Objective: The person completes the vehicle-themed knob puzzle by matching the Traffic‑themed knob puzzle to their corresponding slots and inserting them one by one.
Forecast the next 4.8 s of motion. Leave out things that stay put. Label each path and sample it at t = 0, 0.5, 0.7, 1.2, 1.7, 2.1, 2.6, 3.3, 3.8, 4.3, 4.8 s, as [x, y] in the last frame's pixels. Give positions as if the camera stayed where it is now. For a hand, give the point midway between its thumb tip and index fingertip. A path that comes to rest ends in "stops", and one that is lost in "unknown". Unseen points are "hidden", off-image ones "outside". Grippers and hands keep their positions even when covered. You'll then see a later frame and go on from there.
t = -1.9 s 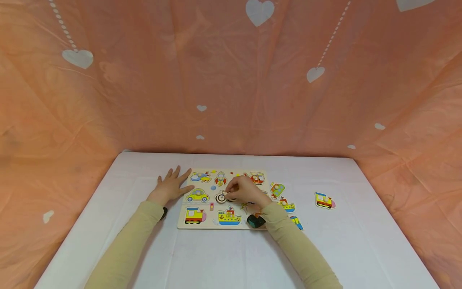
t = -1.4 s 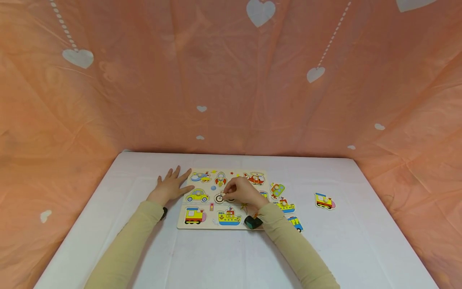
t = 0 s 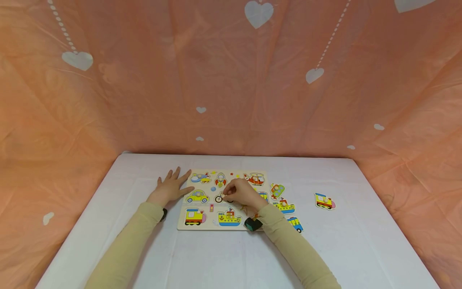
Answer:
right hand: [220, 198] [223, 196] [226, 194] [238, 191] [259, 193] [271, 194] [282, 203] [289, 218] [287, 222] [286, 224] [286, 226]

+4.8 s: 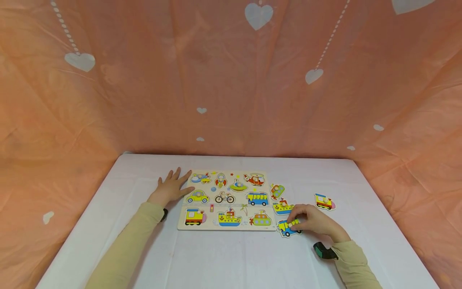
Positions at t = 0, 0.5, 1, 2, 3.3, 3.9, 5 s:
blue and yellow bus puzzle piece: [289, 227] [290, 227] [289, 224] [275, 209] [259, 201] stops
right hand: [286, 226] [286, 227] [287, 223] [272, 208] [255, 201] stops

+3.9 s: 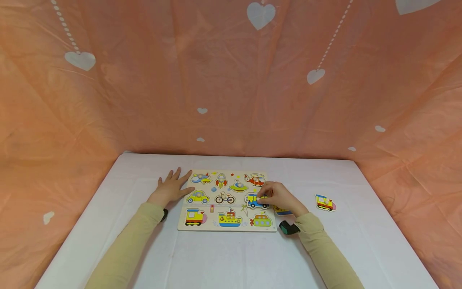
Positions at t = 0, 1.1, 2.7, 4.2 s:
right hand: [254, 201] [253, 200] [253, 199] [272, 194]

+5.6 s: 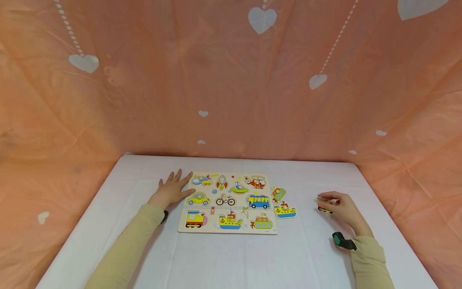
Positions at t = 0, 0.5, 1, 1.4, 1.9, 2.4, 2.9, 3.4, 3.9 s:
yellow and red train puzzle piece: [326, 206] [326, 206] [326, 206] [326, 205] [324, 205] [312, 203] [297, 202] [279, 200] [261, 203]
right hand: [316, 200] [323, 203] [324, 204] [324, 205] [322, 205] [310, 202] [295, 201] [276, 201] [258, 204]

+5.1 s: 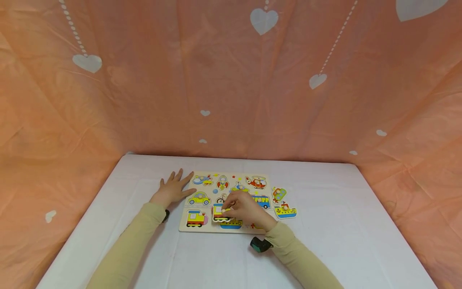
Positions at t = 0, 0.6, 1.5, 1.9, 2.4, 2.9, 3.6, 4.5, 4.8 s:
yellow and red train puzzle piece: [223, 213] [209, 218] [198, 219] stops
right hand: [219, 214] [205, 217] [193, 219] [192, 219] [191, 218] [191, 219] [191, 219] [198, 212] [203, 209]

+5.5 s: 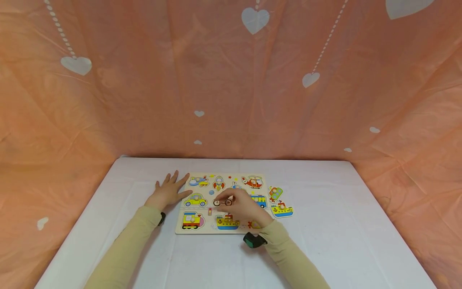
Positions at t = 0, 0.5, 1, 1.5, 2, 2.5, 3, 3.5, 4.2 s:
right hand: [213, 206] [228, 203] [244, 202] [258, 203] [269, 205] [277, 206] stops

